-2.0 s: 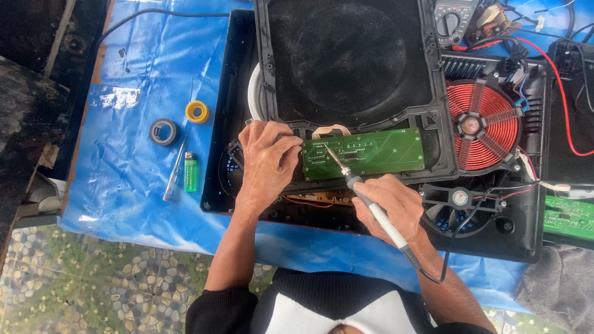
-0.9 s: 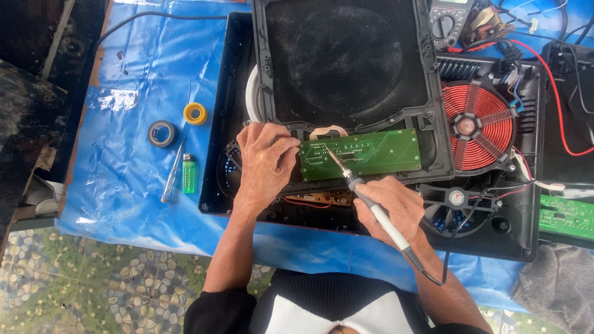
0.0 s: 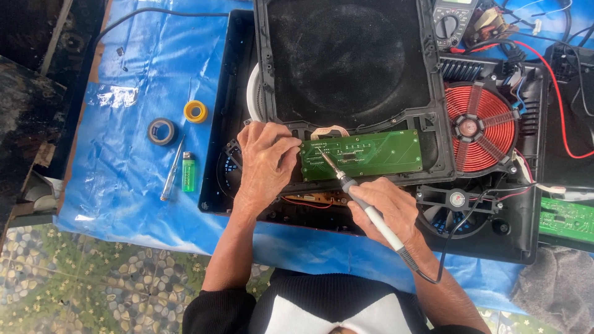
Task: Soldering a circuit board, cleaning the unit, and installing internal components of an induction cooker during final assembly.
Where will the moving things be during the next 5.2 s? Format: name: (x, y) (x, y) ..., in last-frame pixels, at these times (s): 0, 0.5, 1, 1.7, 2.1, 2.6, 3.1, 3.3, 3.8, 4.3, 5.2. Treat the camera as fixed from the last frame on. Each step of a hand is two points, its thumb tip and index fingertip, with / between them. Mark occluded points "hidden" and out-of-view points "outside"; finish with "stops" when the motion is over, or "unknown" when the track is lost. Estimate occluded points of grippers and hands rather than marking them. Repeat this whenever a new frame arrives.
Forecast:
right hand: (346, 198)/(348, 188) (346, 200)/(345, 189) (345, 201)/(343, 190) (346, 206)/(348, 196) (347, 206)/(349, 195) (351, 205)/(351, 197) (350, 205)/(352, 196) (351, 205)/(354, 196) (353, 202)/(358, 192) (355, 199)/(357, 190) (358, 203)/(362, 194)

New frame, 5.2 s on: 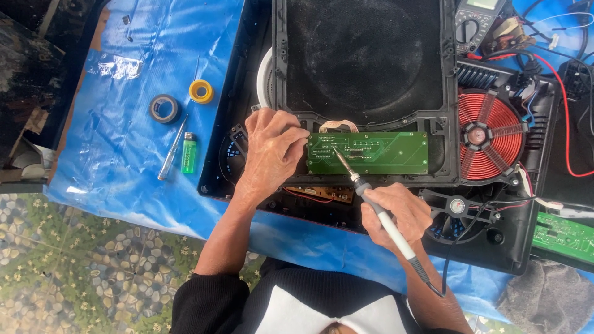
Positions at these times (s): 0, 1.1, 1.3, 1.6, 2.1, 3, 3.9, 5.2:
right hand: (362, 201)/(367, 192) (359, 202)/(366, 194) (361, 203)/(365, 196) (362, 202)/(365, 195) (359, 202)/(363, 197) (355, 202)/(360, 196) (353, 203)/(355, 195) (358, 199)/(365, 188)

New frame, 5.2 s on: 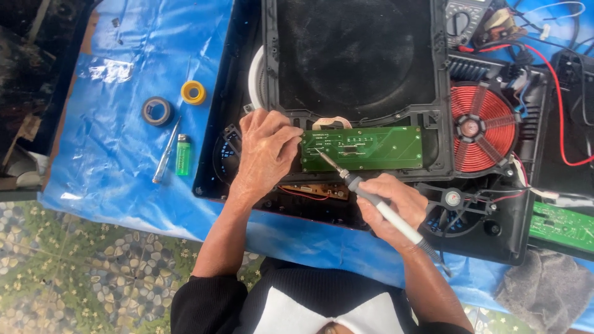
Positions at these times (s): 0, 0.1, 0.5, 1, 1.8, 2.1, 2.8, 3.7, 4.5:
white and grey soldering iron: (381, 206) (394, 199) (469, 174) (453, 165) (427, 168) (426, 169) (432, 170) (445, 170) (447, 169)
right hand: (353, 194)/(360, 184) (365, 188)/(376, 177) (455, 164)/(445, 153) (421, 159)/(430, 150) (397, 160)/(407, 153) (396, 160)/(404, 153) (404, 158)/(412, 153) (417, 156)/(425, 152) (420, 154)/(425, 152)

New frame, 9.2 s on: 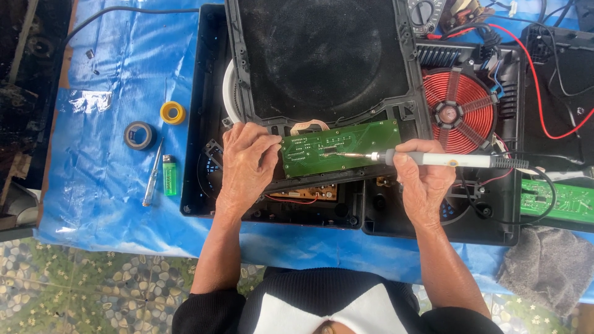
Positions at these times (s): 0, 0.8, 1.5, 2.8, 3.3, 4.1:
white and grey soldering iron: (423, 159) (470, 157) (466, 159) (478, 154) (485, 158) (495, 164)
right hand: (398, 149)/(397, 149) (449, 144)/(442, 144) (442, 144)/(438, 144) (459, 138)/(455, 136) (465, 142)/(461, 139) (473, 146)/(464, 147)

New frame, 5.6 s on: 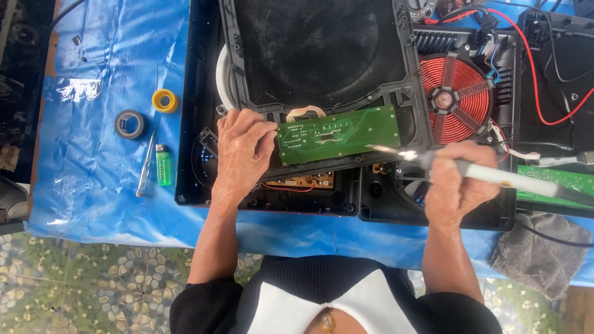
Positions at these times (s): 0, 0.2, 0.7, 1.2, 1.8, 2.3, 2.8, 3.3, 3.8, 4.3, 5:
white and grey soldering iron: (466, 169) (431, 170) (424, 165) (424, 165) (405, 166) (513, 169) (557, 179) (506, 158) (477, 152) (566, 156) (462, 116)
left hand: (270, 128)/(275, 127) (272, 130)/(274, 131) (272, 130)/(275, 132) (273, 130)/(275, 132) (274, 130)/(277, 130) (273, 126)/(278, 128) (273, 128)/(277, 128) (283, 135)/(279, 130) (287, 152)/(255, 106) (244, 122)/(232, 104) (253, 125)/(242, 134)
right hand: (445, 157)/(446, 153) (407, 157)/(405, 158) (402, 153)/(402, 153) (400, 152)/(402, 154) (376, 161)/(382, 154) (486, 159)/(503, 148) (537, 168)/(536, 158) (483, 141)/(487, 133) (457, 139)/(463, 133) outside/(576, 140) (440, 137)/(433, 126)

